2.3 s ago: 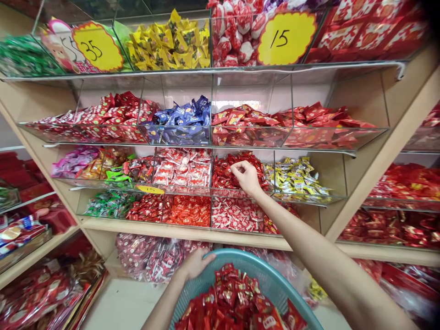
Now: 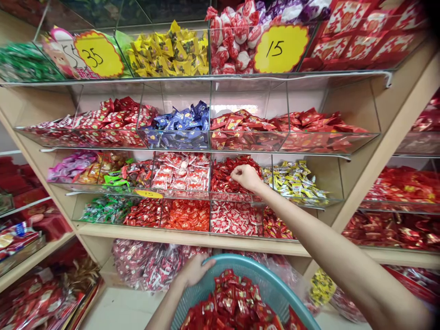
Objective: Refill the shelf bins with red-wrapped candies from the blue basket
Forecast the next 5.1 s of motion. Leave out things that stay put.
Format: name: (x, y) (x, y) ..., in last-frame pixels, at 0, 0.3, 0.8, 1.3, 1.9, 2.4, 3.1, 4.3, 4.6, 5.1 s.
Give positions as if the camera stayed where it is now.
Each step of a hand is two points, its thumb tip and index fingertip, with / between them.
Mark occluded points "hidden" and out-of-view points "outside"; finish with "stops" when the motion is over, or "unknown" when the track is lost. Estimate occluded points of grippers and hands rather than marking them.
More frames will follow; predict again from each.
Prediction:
blue plastic basket: (241, 304) (243, 311) (241, 313) (242, 305) (241, 302) (241, 302) (243, 309) (241, 305) stops
red-wrapped candy: (236, 172) (237, 209) (244, 269) hidden hidden hidden hidden hidden hidden hidden
right hand: (234, 175)/(232, 178) (240, 203)/(240, 208) (247, 265)/(244, 270) (231, 208)/(232, 211) (217, 190)/(223, 191) (217, 191)/(224, 190) (226, 182)/(237, 186) (220, 186)/(222, 189) (212, 189)/(218, 190) (215, 188)/(219, 189)

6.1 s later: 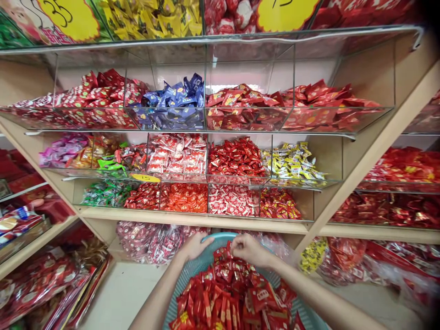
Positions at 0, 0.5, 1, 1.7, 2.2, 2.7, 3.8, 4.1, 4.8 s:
blue plastic basket: (236, 290) (236, 281) (235, 275) (236, 276) (236, 286) (236, 287) (236, 274) (237, 276) (238, 283)
red-wrapped candy: hidden hidden hidden (225, 154) (230, 235) (229, 245) hidden hidden hidden
right hand: (234, 253)/(233, 258) (230, 221)/(231, 227) (220, 167)/(220, 160) (225, 154)/(224, 158) (235, 229)/(237, 237) (233, 242)/(237, 250) (233, 166)/(232, 165) (233, 168)/(233, 165) (238, 159)/(236, 162)

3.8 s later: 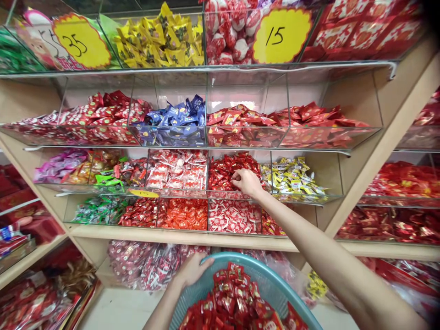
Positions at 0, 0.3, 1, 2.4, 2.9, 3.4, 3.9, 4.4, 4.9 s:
blue plastic basket: (240, 303) (242, 305) (243, 315) (240, 314) (241, 310) (240, 307) (240, 306) (243, 318) (242, 320)
red-wrapped candy: hidden hidden (241, 174) (233, 261) hidden hidden hidden hidden hidden
red-wrapped candy: hidden hidden hidden hidden hidden hidden (242, 175) (247, 199) (252, 273)
right hand: (234, 181)/(233, 179) (234, 182)/(234, 180) (239, 174)/(237, 177) (233, 264)/(232, 269) (247, 183)/(243, 181) (247, 184)/(241, 183) (244, 181)/(244, 182) (251, 198)/(251, 199) (258, 272)/(256, 277)

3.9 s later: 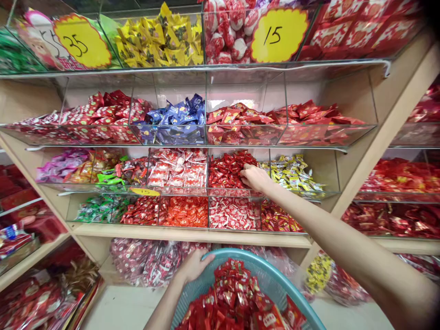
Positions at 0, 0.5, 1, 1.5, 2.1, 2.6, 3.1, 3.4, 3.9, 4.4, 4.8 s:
blue plastic basket: (241, 300) (243, 311) (243, 313) (241, 302) (240, 298) (239, 299) (245, 315) (244, 315) (243, 306) (240, 300) (240, 299)
red-wrapped candy: (241, 173) (246, 195) (252, 268) hidden hidden hidden hidden hidden hidden hidden hidden
red-wrapped candy: hidden hidden hidden hidden hidden hidden (243, 213) (248, 259) hidden hidden hidden
right hand: (243, 178)/(243, 179) (251, 194)/(251, 196) (258, 266)/(256, 272) (248, 258)/(246, 260) (240, 185)/(239, 181) (241, 188)/(241, 186) (242, 209)/(243, 206) (252, 264)/(250, 261) (250, 256)/(247, 251) (230, 185)/(231, 185) (231, 185)/(230, 188)

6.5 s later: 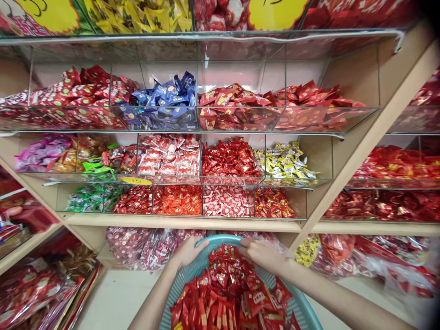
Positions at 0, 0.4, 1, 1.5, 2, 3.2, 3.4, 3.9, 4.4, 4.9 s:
blue plastic basket: (234, 291) (234, 288) (233, 286) (234, 285) (233, 286) (235, 299) (234, 299) (233, 288) (233, 284) (232, 282)
right hand: (245, 254)/(246, 258) (231, 179)/(230, 180) (231, 178)/(232, 175) (228, 177)/(231, 172) (234, 171)/(234, 169) (237, 267)/(245, 275) (235, 270)/(241, 279) (227, 216)/(233, 225) (242, 169)/(246, 169) (236, 173)/(243, 169)

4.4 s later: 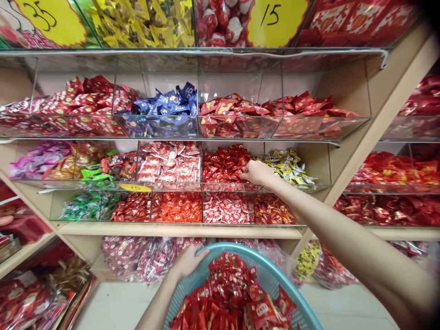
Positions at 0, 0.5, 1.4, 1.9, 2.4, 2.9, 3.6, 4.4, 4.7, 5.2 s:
blue plastic basket: (235, 296) (235, 294) (234, 292) (236, 308) (237, 310) (235, 296) (234, 291) (235, 294) (236, 301) (238, 312)
red-wrapped candy: hidden hidden (239, 173) (242, 205) (236, 267) hidden hidden hidden hidden hidden
red-wrapped candy: hidden hidden hidden hidden hidden hidden hidden (217, 171) (229, 189) (235, 262)
right hand: (242, 175)/(246, 175) (236, 179)/(243, 175) (238, 173)/(242, 180) (246, 199)/(251, 209) (238, 269)/(242, 277) (230, 216)/(229, 219) (210, 184)/(211, 182) (219, 165)/(219, 167) (232, 182)/(231, 185) (242, 269)/(242, 273)

